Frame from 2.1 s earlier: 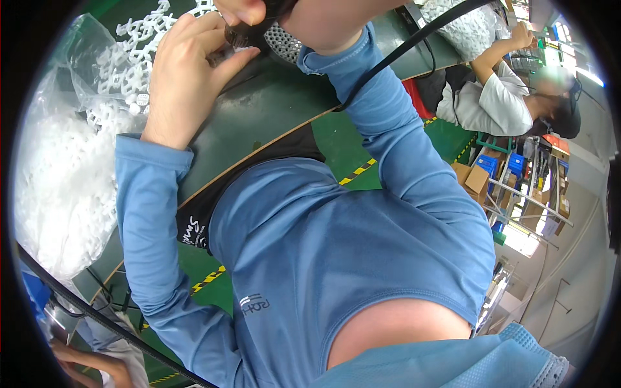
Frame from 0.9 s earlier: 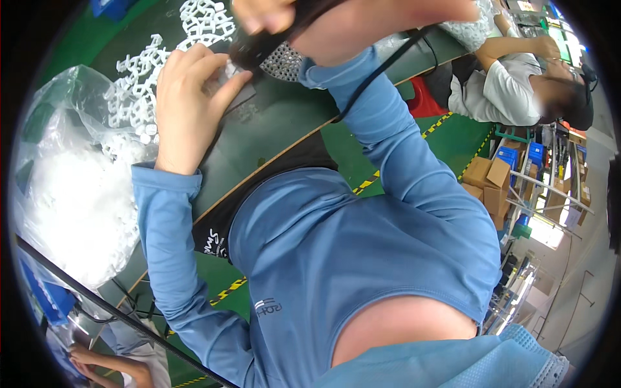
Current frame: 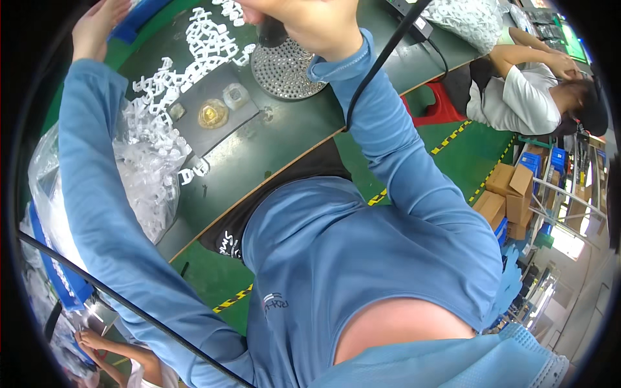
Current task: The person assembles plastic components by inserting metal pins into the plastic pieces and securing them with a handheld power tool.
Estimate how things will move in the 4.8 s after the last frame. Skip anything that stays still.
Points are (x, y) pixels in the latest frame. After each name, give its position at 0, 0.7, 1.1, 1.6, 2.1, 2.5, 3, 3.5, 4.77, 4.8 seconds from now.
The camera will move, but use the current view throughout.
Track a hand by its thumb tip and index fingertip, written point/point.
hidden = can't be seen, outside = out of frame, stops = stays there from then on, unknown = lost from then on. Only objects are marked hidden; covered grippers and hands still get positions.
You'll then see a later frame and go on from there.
black electric screwdriver: (272, 31) (250, 32) (235, 38) (235, 38) (235, 38) (235, 38) hidden hidden hidden hidden
small white plastic cap: hidden hidden hidden hidden (245, 56) (235, 68) (235, 93) (236, 94) hidden hidden
left hand: outside (199, 39)/(187, 37) (186, 65)/(178, 56) (182, 55)/(177, 44) (182, 53)/(177, 42) (183, 53)/(177, 43) (185, 51)/(179, 38) (185, 53)/(180, 46) (227, 90)/(218, 67) (227, 91)/(220, 68)
right hand: outside (204, 10)/outside (245, 60)/(250, 45) (247, 30)/(246, 21) (242, 50)/(239, 27) (239, 65)/(234, 41) (270, 87)/(255, 86) (257, 83)/(240, 78) (238, 88)/(219, 66) (238, 87)/(219, 65)

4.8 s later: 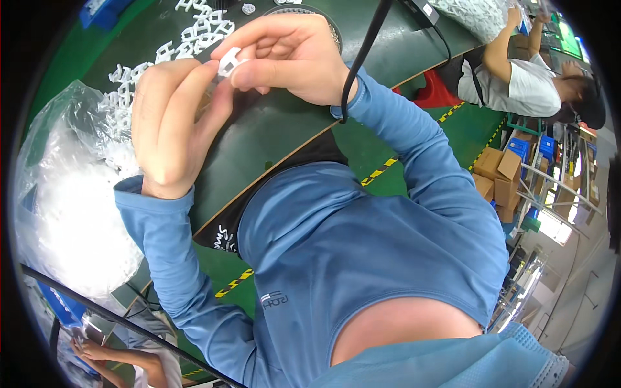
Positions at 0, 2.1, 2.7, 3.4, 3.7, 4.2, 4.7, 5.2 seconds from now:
black electric screwdriver: hidden (265, 25) (258, 35) (251, 48) (242, 58) (245, 59) (256, 49) (263, 43)
white plastic clip assembly: (229, 62) (228, 84) (227, 84) (227, 83) (229, 83) (228, 83) (231, 89) (231, 89)
left hand: (220, 81)/(214, 56) (233, 94)/(222, 76) (232, 92)/(223, 74) (232, 90)/(223, 73) (232, 90)/(222, 72) (234, 89)/(221, 75) (234, 91)/(221, 59) (226, 84)/(220, 69)

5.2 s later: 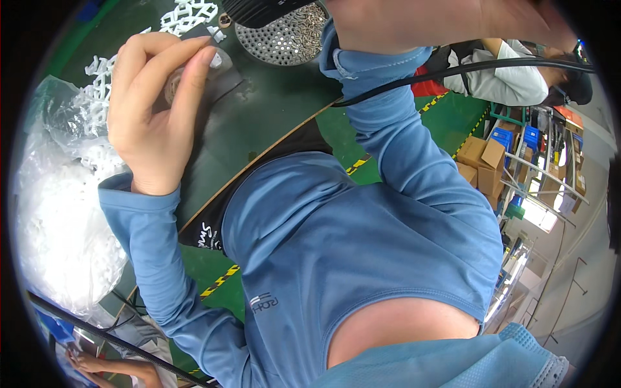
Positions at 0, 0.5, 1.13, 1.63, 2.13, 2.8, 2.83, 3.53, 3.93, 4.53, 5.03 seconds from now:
black electric screwdriver: (257, 10) (253, 15) (247, 22) (235, 28) (198, 67) (225, 39) (227, 34) (260, 12) (260, 2) (170, 76) (177, 77)
left hand: (210, 56)/(205, 37) (210, 53)/(205, 37) (222, 68)/(208, 38) (219, 67)/(203, 46) (220, 68)/(200, 54) (219, 67)/(204, 48) (220, 66)/(205, 47) (222, 64)/(209, 44) (223, 64)/(210, 44) (228, 59)/(200, 58) (227, 60)/(199, 57)

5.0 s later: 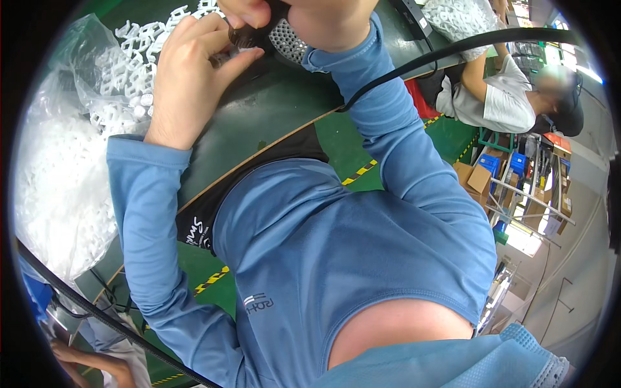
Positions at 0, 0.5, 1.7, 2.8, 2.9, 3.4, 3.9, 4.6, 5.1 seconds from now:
black electric screwdriver: (254, 31) (250, 31) outside outside outside outside stops
white plastic clip assembly: (244, 50) (244, 51) outside hidden hidden hidden hidden hidden hidden
left hand: (253, 53)/(229, 45) (252, 54)/(225, 50) (188, 14)/outside outside outside (205, 4)/outside (192, 21)/(181, 23) stops

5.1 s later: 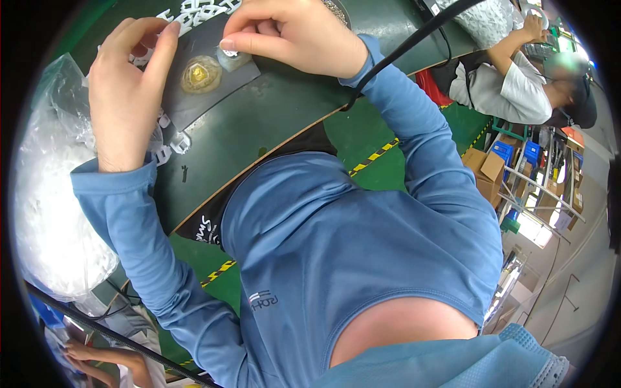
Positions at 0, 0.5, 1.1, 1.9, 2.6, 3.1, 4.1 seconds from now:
black electric screwdriver: outside outside outside outside hidden hidden (284, 7)
white plastic clip assembly: hidden hidden hidden (238, 40) (231, 49) stops
left hand: (172, 28)/(161, 29) (98, 63)/(92, 57) (94, 46)/(91, 41) (164, 14)/(183, 7) (206, 33)/(203, 17) (234, 57)/(226, 39) (234, 59)/(223, 42)
right hand: (229, 40)/(233, 33) (234, 55)/(233, 45) (228, 52)/(226, 40) (239, 50)/(240, 28) (277, 24)/outside unknown

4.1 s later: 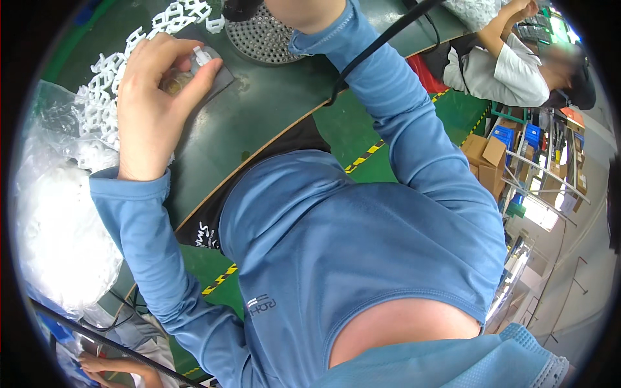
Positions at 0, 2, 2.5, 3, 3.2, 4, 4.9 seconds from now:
black electric screwdriver: (241, 9) (221, 22) (242, 4) (240, 8) (241, 7) (189, 48) (174, 70)
left hand: (211, 65)/(198, 50) (210, 66)/(191, 51) (210, 65)/(194, 53) (210, 66)/(194, 54) (211, 65)/(193, 52) (213, 61)/(187, 57) (215, 58)/(195, 50)

